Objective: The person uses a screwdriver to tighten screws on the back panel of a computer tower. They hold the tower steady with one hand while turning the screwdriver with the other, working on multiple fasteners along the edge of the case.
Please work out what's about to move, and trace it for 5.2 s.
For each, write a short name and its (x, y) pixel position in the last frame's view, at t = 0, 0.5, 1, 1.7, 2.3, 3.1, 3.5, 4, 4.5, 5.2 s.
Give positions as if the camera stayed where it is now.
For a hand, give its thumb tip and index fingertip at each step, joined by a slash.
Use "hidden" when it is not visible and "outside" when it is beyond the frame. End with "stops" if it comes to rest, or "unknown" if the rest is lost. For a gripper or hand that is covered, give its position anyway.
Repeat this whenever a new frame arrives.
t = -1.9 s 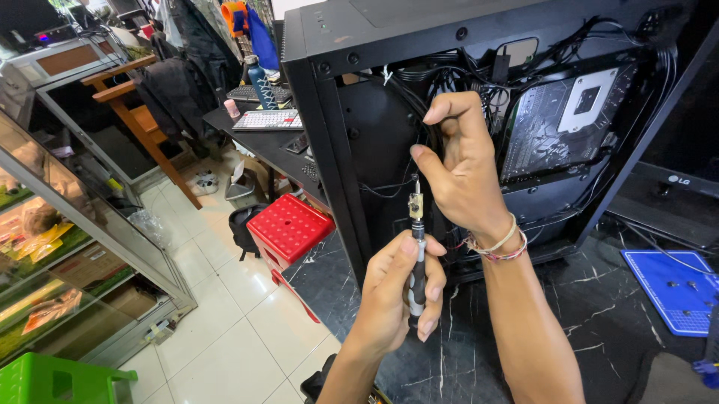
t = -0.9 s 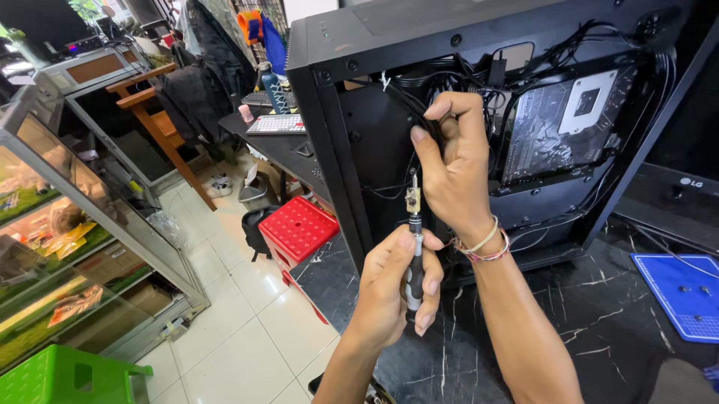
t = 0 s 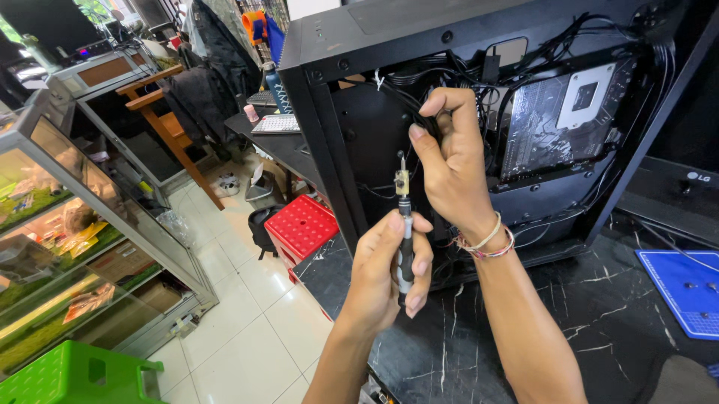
black and grey precision screwdriver: (404, 232) (405, 218) (401, 215) (383, 241) (375, 248) (371, 250) (372, 249) (377, 248) (401, 250) (392, 232)
small black screw: hidden hidden hidden hidden (368, 185) hidden hidden (371, 191) (371, 179) (402, 151)
left hand: (399, 218)/(429, 229) (397, 194)/(433, 206) (390, 191)/(429, 206) (382, 199)/(402, 191) (367, 191)/(386, 191) (356, 187)/(382, 199) (355, 188)/(380, 200) (359, 188)/(394, 201) (396, 223)/(408, 198) (391, 198)/(424, 201)

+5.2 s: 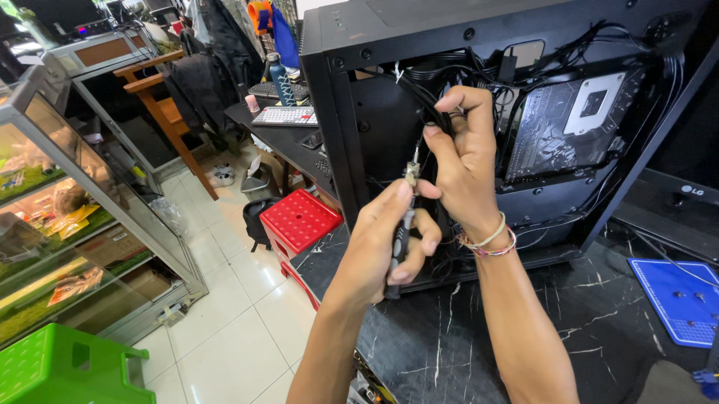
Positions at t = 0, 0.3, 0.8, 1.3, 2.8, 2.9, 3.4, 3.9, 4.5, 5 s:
black and grey precision screwdriver: (404, 222) (410, 212) (414, 207) (418, 203) (390, 209) (392, 209) (385, 218) stops
small black screw: (419, 141) (424, 131) (424, 126) (428, 120) (422, 136) (426, 137) (414, 149) (415, 151) stops
left hand: (406, 188)/(437, 193) (411, 182)/(421, 181) (415, 173)/(427, 174) (418, 167)/(434, 167) (399, 212)/(400, 188) (401, 210)/(405, 188) (391, 224)/(395, 198) stops
right hand: (437, 122)/(450, 104) (435, 122)/(445, 106) (439, 122)/(450, 102) (443, 123)/(453, 103) (440, 132)/(448, 111) (439, 131)/(448, 109) (431, 131)/(446, 108) (423, 131)/(441, 111) (428, 126)/(441, 110) (427, 125)/(439, 110)

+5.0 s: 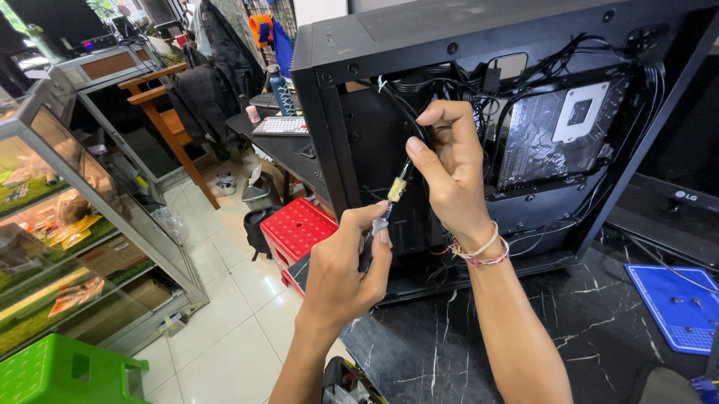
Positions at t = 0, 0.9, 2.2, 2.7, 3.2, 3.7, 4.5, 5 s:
black and grey precision screwdriver: (377, 228) (378, 229) (372, 222) (376, 213) (385, 200) (381, 198) stops
small black screw: (408, 162) (410, 164) (397, 156) (401, 146) (411, 134) (405, 130) hidden hidden
left hand: (382, 234)/(386, 210) (381, 235)/(388, 213) (378, 226)/(381, 201) (382, 218)/(385, 191) (389, 206)/(395, 178) (386, 202)/(395, 171) (372, 221)/(386, 180) (378, 212)/(386, 172)
right hand: (414, 136)/(425, 122) (413, 137)/(426, 122) (418, 133)/(429, 120) (420, 134)/(398, 114) (425, 131)/(402, 110) (425, 132)/(401, 110) (424, 134)/(401, 117) (423, 132)/(402, 117)

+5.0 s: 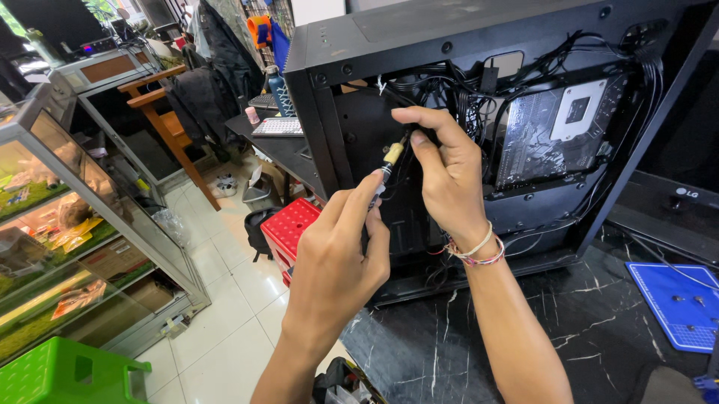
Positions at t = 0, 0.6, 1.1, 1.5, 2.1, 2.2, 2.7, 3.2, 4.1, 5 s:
black and grey precision screwdriver: (374, 196) (376, 194) (378, 192) (379, 192) (384, 192) (384, 192) (394, 183) (405, 187) (399, 194) (394, 193)
left hand: (372, 214)/(380, 173) (372, 211)/(381, 170) (374, 210)/(381, 169) (379, 217)/(387, 170) (381, 205)/(395, 178) (391, 205)/(396, 200) (406, 202)/(400, 215) (415, 218)/(448, 221) (437, 238)/(443, 257) (425, 244)/(429, 250)

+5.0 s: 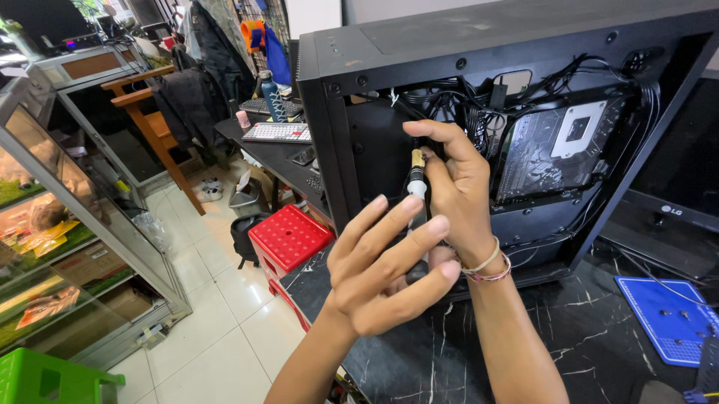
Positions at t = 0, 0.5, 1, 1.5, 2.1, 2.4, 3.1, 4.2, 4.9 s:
black and grey precision screwdriver: (416, 208) (406, 205) (411, 211) (442, 215) (384, 206) (406, 206) (398, 207) (426, 210) (417, 209)
left hand: (447, 261)/(452, 267) (423, 256)/(429, 261) (443, 245)/(425, 257) (465, 248)/(470, 269) (398, 245)/(386, 261) (419, 237)/(416, 270) (404, 302)/(404, 279) (450, 281)/(446, 252) (436, 276)/(436, 279)
right hand: (428, 151)/(408, 131) (434, 182)/(408, 132) stops

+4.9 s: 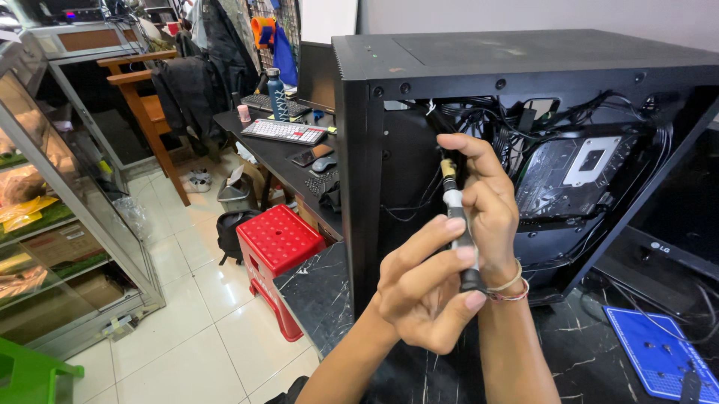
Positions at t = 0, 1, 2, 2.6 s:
black and grey precision screwdriver: (457, 218) (458, 222) (464, 240) (435, 282)
left hand: (469, 286)/(475, 289) (479, 260)/(471, 296) (488, 270)/(474, 318) (448, 317)/(415, 352)
right hand: (464, 199)/(440, 145) (466, 198)/(443, 145) (467, 198)/(439, 151) (480, 203)/(480, 226)

